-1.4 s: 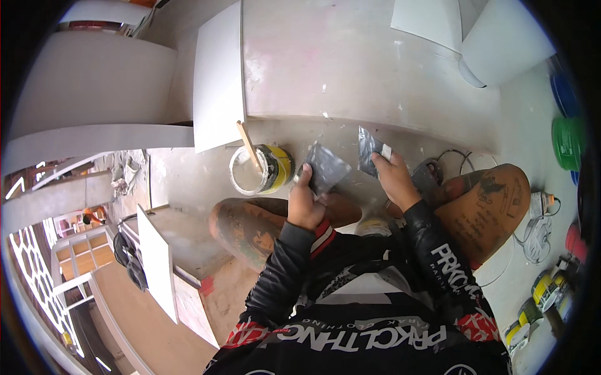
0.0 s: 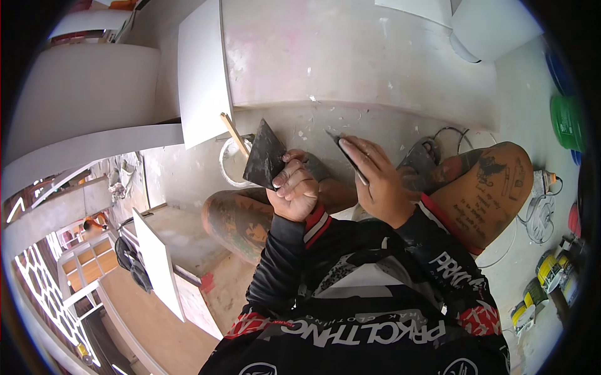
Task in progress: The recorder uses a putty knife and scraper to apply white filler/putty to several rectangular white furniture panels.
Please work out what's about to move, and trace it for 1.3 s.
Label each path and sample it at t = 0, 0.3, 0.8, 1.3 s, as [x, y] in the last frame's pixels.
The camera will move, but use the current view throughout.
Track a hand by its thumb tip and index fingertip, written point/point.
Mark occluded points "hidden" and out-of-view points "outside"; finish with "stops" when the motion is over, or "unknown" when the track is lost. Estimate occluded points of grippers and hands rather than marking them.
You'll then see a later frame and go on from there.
wide metal scraper blade: [265, 157] [299, 153] [320, 143] [349, 144]
dark metal putty scraper: [347, 156] [364, 145] [378, 156] [370, 134]
left hand: [282, 160]/[285, 158] [278, 152]/[285, 144] [324, 145]/[319, 128] [350, 153]/[345, 129]
right hand: [359, 173]/[345, 141] [382, 126]/[371, 129] [383, 147]/[377, 148] [367, 155]/[358, 138]

